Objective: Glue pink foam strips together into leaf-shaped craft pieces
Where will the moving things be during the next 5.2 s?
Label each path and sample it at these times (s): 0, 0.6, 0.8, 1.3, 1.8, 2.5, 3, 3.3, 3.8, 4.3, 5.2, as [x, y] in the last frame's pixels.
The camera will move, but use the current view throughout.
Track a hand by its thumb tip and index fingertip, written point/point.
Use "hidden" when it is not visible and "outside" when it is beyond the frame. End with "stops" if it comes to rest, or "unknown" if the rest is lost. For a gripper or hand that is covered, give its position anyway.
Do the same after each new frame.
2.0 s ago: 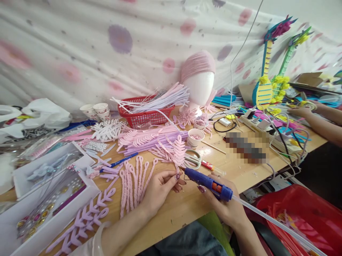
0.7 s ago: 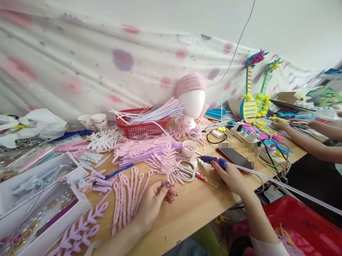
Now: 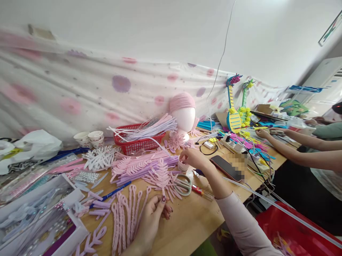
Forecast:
pink leaf-shaped craft piece: [161, 175] [162, 175] [161, 177] [165, 176] [167, 180] [162, 179] [165, 181] [165, 180] [165, 181] [168, 181] [171, 184]
short pink strip: hidden [185, 156] [178, 182] [172, 198] [175, 199] [176, 206] [179, 205] [180, 206] [179, 207] [177, 201] [176, 198]
left hand: [167, 195]/[168, 202] [169, 196]/[170, 202] [167, 195]/[170, 201] [171, 201]/[175, 202] [174, 205]/[175, 209] [171, 202]/[173, 202] [173, 203]/[175, 207] [173, 204]/[175, 206] [173, 204]/[175, 206] [176, 206]/[177, 211] [176, 209]/[178, 214]
right hand: [186, 159]/[180, 161] [186, 158]/[184, 160] [182, 182]/[179, 183] [178, 200]/[172, 195] [180, 199]/[177, 201] [182, 202]/[181, 206] [183, 201]/[185, 210] [184, 201]/[185, 209] [185, 203]/[187, 209] [183, 198]/[184, 203] [177, 196]/[180, 201]

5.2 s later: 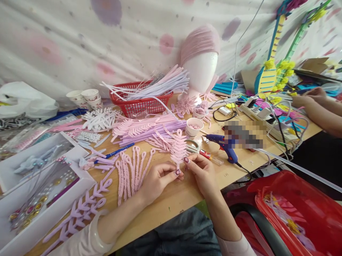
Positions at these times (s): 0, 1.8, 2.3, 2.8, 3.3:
left hand: [183, 172]/[184, 176] [188, 175]/[187, 180] stops

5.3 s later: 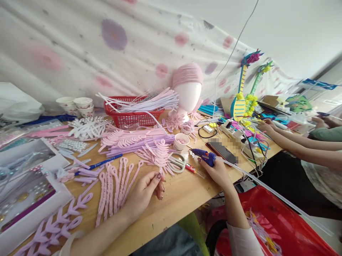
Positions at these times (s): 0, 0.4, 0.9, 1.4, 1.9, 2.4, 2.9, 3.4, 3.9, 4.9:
blue hot glue gun: hidden [230, 172] [198, 189] [196, 188] [196, 188] [220, 161] [212, 158] stops

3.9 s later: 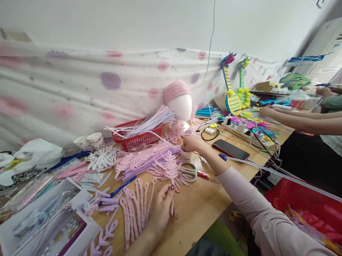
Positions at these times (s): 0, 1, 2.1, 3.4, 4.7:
pink leaf-shaped craft piece: [170, 166] [165, 167] [167, 170] [163, 169] [177, 169]
short pink strip: hidden [181, 183] [179, 198] [181, 195] [183, 183]
left hand: [175, 184]/[177, 192] [173, 185]/[176, 190] [175, 189]/[180, 190] [173, 189]/[175, 188] [177, 190]/[181, 201]
right hand: [182, 149]/[183, 145] [180, 183]/[182, 189] [183, 198]/[182, 201] [187, 194]/[185, 195] [189, 179]/[188, 182]

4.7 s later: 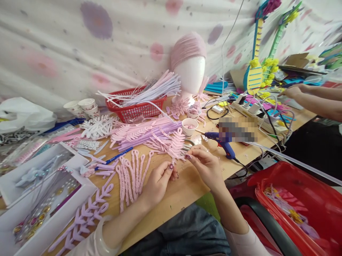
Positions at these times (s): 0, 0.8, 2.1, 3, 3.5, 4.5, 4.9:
right hand: [188, 155]/[186, 158] [182, 155]/[180, 158] [179, 158]/[177, 160] [181, 155]/[177, 156] [182, 157]/[180, 157] [182, 156]/[180, 157] [179, 161]/[178, 160]

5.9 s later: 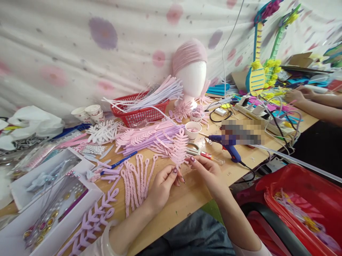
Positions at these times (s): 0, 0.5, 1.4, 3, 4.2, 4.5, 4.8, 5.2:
pink leaf-shaped craft piece: [179, 147] [180, 147] [179, 147] [135, 137] [132, 138] stops
pink looped stem piece: hidden hidden hidden hidden [149, 153] [183, 169] [183, 167] [185, 169]
left hand: [179, 168]/[181, 179] [179, 168]/[182, 180] [178, 167]/[181, 178] [120, 145]/[120, 155] [148, 165]/[150, 167] [184, 177]/[186, 181] [185, 172]/[184, 172] [186, 173]/[183, 173]
right hand: [189, 159]/[184, 160] [185, 163]/[184, 165] [194, 159]/[190, 165] [197, 171]/[194, 180] [199, 169]/[209, 190] [189, 162]/[184, 161] [184, 160]/[183, 161] [184, 159]/[185, 165]

